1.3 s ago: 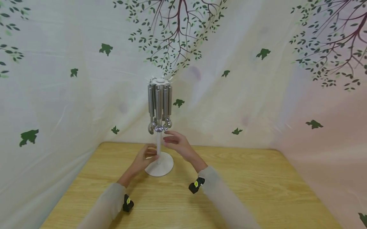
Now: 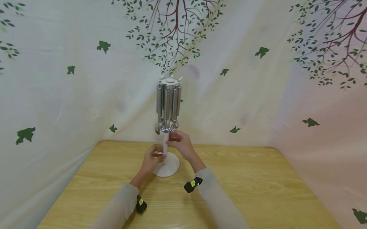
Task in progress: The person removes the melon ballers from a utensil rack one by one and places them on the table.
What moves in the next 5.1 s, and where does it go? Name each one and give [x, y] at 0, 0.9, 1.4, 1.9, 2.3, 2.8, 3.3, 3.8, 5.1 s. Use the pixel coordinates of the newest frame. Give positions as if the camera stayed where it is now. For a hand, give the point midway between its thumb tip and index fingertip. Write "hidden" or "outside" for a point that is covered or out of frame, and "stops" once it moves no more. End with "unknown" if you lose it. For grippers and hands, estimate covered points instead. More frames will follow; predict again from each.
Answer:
white utensil rack: [167, 132] [196, 133] [202, 132] stops
small oval steel melon baller: [162, 107] [162, 107] [162, 107] [162, 107] [162, 107] [162, 107] [162, 107] [209, 111] [209, 111]
left hand: [166, 151] [192, 153] [197, 153] [198, 153] [198, 153] [191, 137] [195, 113] [203, 109] [204, 110]
right hand: [167, 138] [195, 140] [201, 140] stops

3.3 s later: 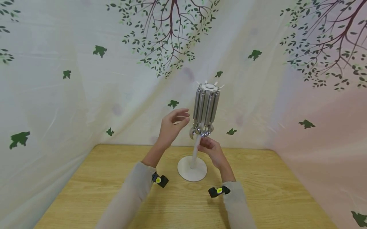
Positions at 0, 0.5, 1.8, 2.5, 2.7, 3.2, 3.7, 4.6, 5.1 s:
small oval steel melon baller: [200, 113] [200, 112] [199, 112] [182, 127] [177, 136] [169, 155] [166, 163] stops
left hand: [189, 115] [198, 111] [198, 112] [180, 127] [176, 135] [169, 153] [167, 159] stops

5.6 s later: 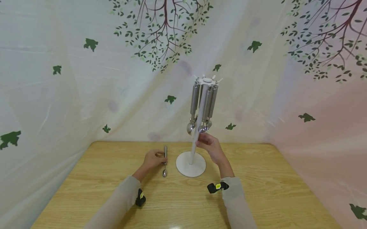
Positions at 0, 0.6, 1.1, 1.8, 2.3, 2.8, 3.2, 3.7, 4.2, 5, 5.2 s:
large steel melon baller: [193, 109] [193, 109] [193, 109] [193, 109] [194, 109] [194, 109] [194, 107] [192, 106] [185, 109] [170, 132] [166, 139]
left hand: [166, 157] [167, 146] [181, 115] [192, 108] [193, 108] [193, 108] [193, 107] [191, 104] [185, 108] [169, 130] [166, 136]

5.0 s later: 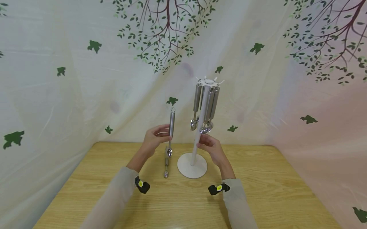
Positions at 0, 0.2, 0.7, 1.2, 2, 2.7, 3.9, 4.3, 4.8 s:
large steel melon baller: [171, 133] [167, 140] [161, 150] [158, 158] [158, 160] [160, 163] stops
left hand: [171, 131] [167, 137] [162, 146] [159, 152] [159, 155] [161, 158] [160, 156] [168, 134] [200, 114]

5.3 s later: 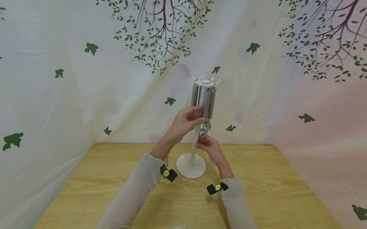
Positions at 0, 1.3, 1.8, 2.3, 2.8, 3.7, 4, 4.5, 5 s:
medium round steel melon baller: [206, 112] [205, 113] [188, 126] [172, 136] [154, 145] [147, 155] [147, 158] [148, 160] [148, 161]
left hand: [205, 113] [204, 115] [189, 127] [172, 137] [154, 146] [148, 154] [149, 156] [150, 157] [150, 159]

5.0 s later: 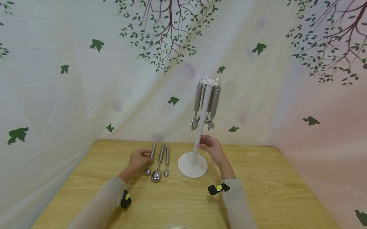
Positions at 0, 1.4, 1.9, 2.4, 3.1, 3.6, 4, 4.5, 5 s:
small steel melon baller: [214, 109] [214, 109] [214, 109] [214, 109] [214, 109] [214, 109] [205, 112] [205, 112] [209, 114]
left hand: [153, 157] [153, 158] [152, 158] [151, 150] [180, 119] [199, 111] [203, 110] [205, 112] [207, 113]

